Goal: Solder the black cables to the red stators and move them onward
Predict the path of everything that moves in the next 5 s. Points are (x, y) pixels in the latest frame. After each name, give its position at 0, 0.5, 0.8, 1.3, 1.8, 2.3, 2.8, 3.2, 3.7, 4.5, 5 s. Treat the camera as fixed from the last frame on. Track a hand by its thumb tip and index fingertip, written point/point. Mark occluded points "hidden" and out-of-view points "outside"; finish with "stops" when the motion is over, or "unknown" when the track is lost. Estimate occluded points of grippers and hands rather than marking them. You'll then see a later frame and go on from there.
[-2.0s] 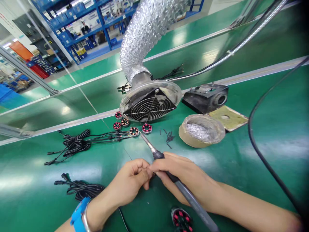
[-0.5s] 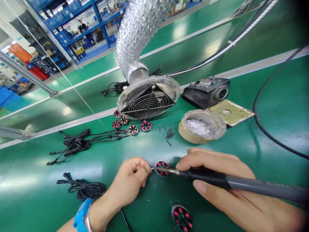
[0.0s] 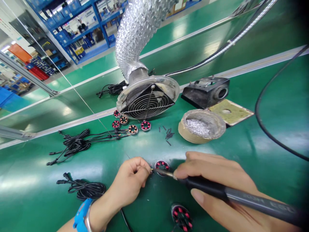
soldering iron: (225, 192) (224, 190) (184, 183) (178, 189) (182, 184) (179, 180) (221, 196) (220, 201) (204, 194) (187, 185) (174, 175)
red stator: (162, 168) (162, 168) (161, 168) (159, 168) (157, 168) (158, 167) (160, 166) (160, 166) (160, 166) (157, 168) (156, 166)
coiled black cable: (88, 189) (88, 189) (87, 191) (87, 191) (87, 190) (88, 190) (88, 190) (89, 189) (88, 189) (84, 196) (86, 193)
left hand: (149, 168)/(148, 175) (152, 166)/(148, 175) (151, 164)/(149, 180) (152, 169)/(151, 182) (154, 168)/(148, 180) (150, 165)/(144, 175) (149, 165)/(145, 174) (151, 165)/(145, 175) (151, 165)/(145, 176) (148, 165)/(144, 172) (145, 167)/(149, 174)
right hand: (195, 183)/(182, 184) (193, 179)/(177, 168) (165, 170)/(154, 170) (165, 176)/(150, 177) (167, 176)/(155, 174) (162, 169)/(149, 168) (194, 182)/(174, 176) (194, 188)/(179, 188) unknown

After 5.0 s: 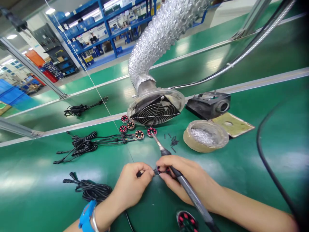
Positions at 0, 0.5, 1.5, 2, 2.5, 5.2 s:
soldering iron: (181, 179) (169, 177) (109, 111) (93, 92) hidden hidden
red stator: (163, 170) (154, 175) hidden hidden hidden (84, 103)
coiled black cable: (95, 191) (99, 194) (114, 198) (81, 98) hidden (65, 108)
bundle of black cables: (76, 110) (76, 110) (76, 110) (76, 110) (76, 110) (42, 119)
left hand: (152, 170)/(155, 178) (159, 184)/(161, 185) (81, 221)/(85, 217) (68, 108)/(66, 105) (59, 132)/(68, 136) (60, 114)/(58, 113)
right hand: (167, 171)/(158, 168) (162, 171)/(150, 168) unknown

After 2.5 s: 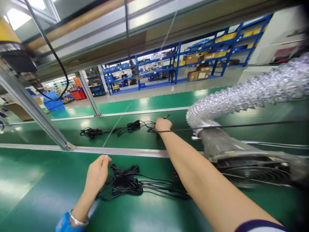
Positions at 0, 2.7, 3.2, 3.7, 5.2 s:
bundle of black cables: (92, 133) (80, 134) (76, 146) (61, 198) outside
left hand: (107, 156)/(110, 162) (96, 130)/(94, 128) unknown

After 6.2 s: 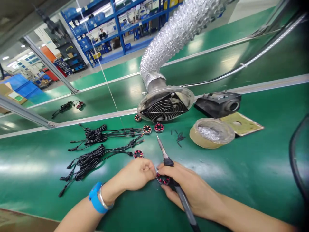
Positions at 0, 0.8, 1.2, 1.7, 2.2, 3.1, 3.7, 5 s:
soldering iron: (176, 184) (177, 184) (179, 183) (178, 175) (181, 175) (190, 176) (180, 186) (223, 176)
red stator: (164, 177) (164, 176) (165, 175) (165, 175) (170, 172) hidden hidden (170, 171)
left hand: (157, 175)/(152, 176) (158, 173)/(151, 179) (161, 183)/(156, 190) (149, 177)/(151, 180) (128, 166)/(124, 167) (165, 173)/(159, 184) (162, 177)/(163, 182) (157, 164)/(155, 171)
right hand: (169, 180)/(158, 174) (173, 181)/(160, 173) (172, 179)/(161, 173) (168, 179)/(160, 170) (173, 176)/(164, 166) (171, 177)/(171, 169) (168, 180)/(161, 181) (194, 169)/(185, 163)

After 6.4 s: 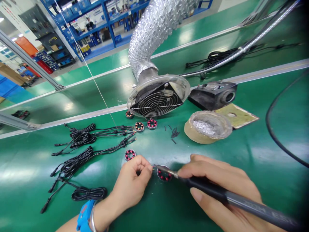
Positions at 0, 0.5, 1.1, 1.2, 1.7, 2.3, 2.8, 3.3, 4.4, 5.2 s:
soldering iron: (225, 195) (209, 183) (180, 182) (179, 181) (178, 178) (171, 185) (234, 187) (228, 186) (186, 190) (184, 188)
left hand: (151, 165)/(149, 174) (153, 166)/(150, 175) (151, 169)/(151, 177) (152, 169)/(151, 178) (152, 165)/(148, 175) (153, 162)/(144, 176) (151, 167)/(147, 174) (152, 166)/(148, 174) (152, 166)/(147, 181) (157, 169)/(150, 182)
right hand: (193, 183)/(183, 183) (182, 170)/(169, 159) (163, 169)/(154, 171) (161, 170)/(152, 171) (163, 168)/(155, 163) (163, 171)/(147, 164) (198, 177)/(183, 169) (195, 179)/(185, 179) (166, 174)/(157, 176) (166, 174)/(157, 176)

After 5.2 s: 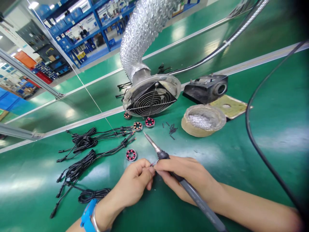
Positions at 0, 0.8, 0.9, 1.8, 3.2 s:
soldering iron: (182, 182) (191, 173) (201, 176) (224, 198) (219, 180)
left hand: (157, 165)/(152, 179) (153, 164)/(147, 175) (153, 164)/(147, 175) (154, 164)/(149, 176) (150, 161)/(147, 171)
right hand: (165, 170)/(156, 172) (169, 163)/(158, 158) (175, 165)/(161, 153) (200, 188)/(182, 185) (191, 162)/(184, 163)

